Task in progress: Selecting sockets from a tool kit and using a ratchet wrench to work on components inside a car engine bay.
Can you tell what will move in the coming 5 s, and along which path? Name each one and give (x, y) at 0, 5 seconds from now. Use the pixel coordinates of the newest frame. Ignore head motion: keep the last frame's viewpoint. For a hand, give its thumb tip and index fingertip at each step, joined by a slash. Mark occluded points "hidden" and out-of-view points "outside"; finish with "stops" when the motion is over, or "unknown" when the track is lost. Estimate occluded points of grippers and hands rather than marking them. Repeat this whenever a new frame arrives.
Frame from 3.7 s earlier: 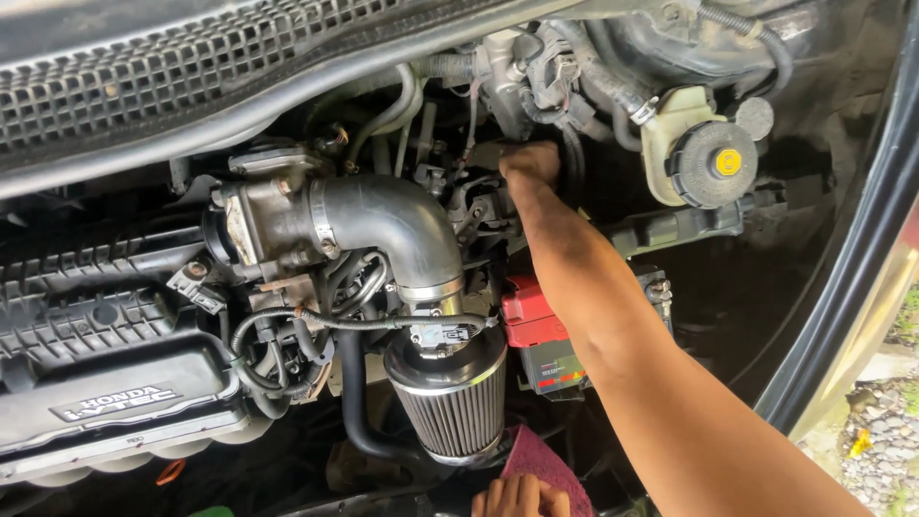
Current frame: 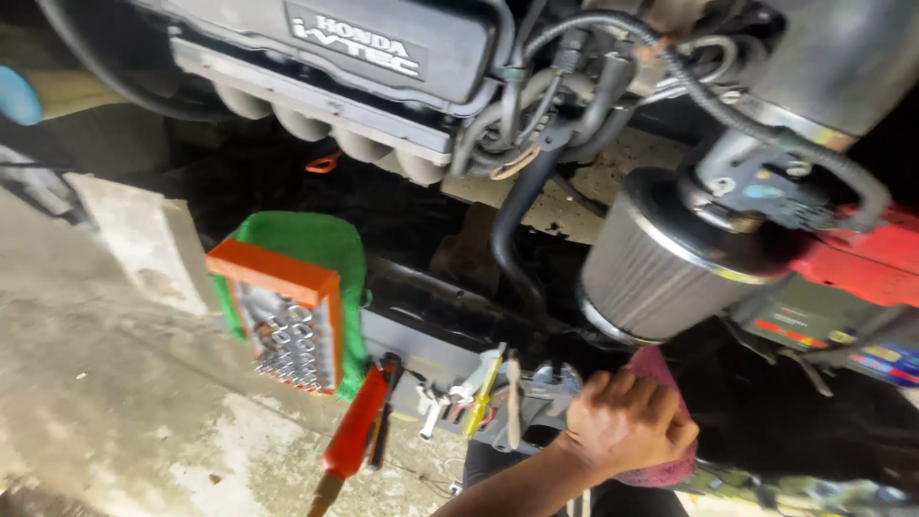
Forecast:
left hand: (666, 405)/(650, 419) (638, 400)/(625, 415)

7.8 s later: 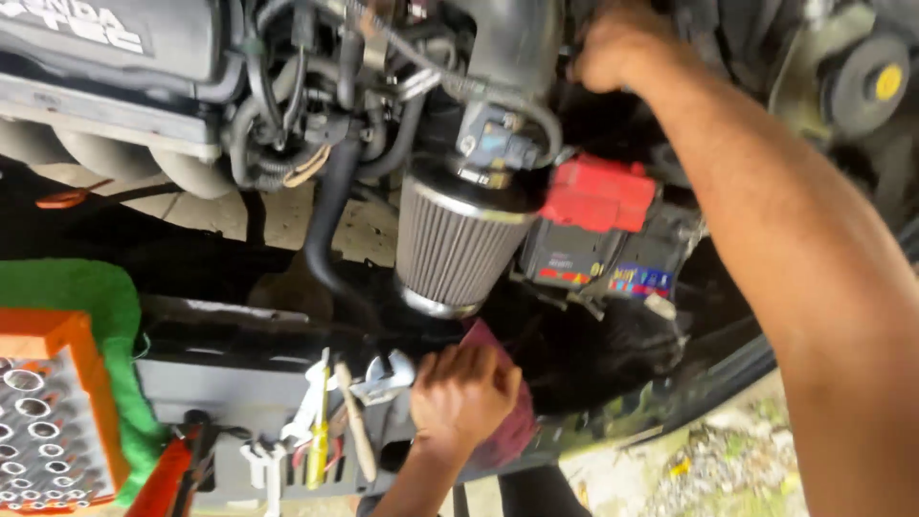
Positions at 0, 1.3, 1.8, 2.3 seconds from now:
right hand: (571, 67)/(590, 52) (523, 38)/(524, 50) (498, 32)/(514, 53) (491, 32)/(485, 45)

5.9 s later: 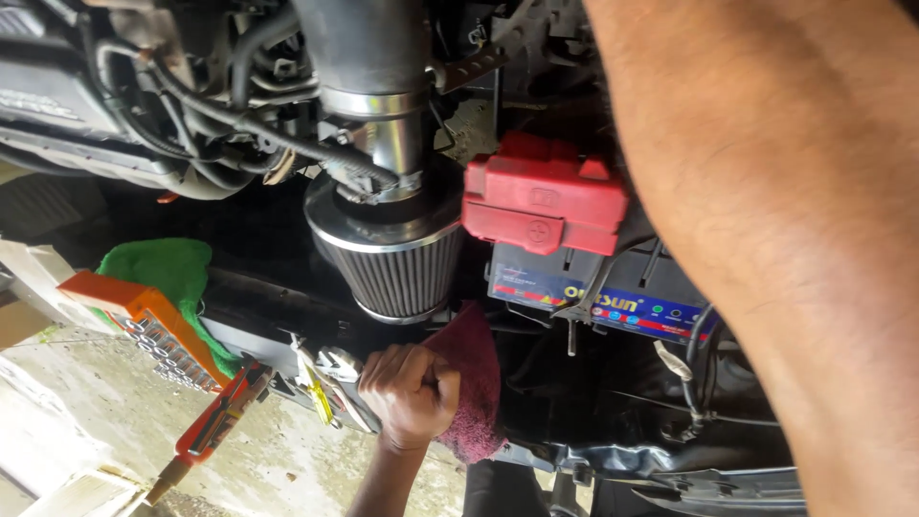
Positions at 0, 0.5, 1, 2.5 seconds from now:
left hand: (432, 367)/(428, 387) (433, 363)/(425, 381) (413, 369)/(414, 371) (459, 383)/(463, 389)

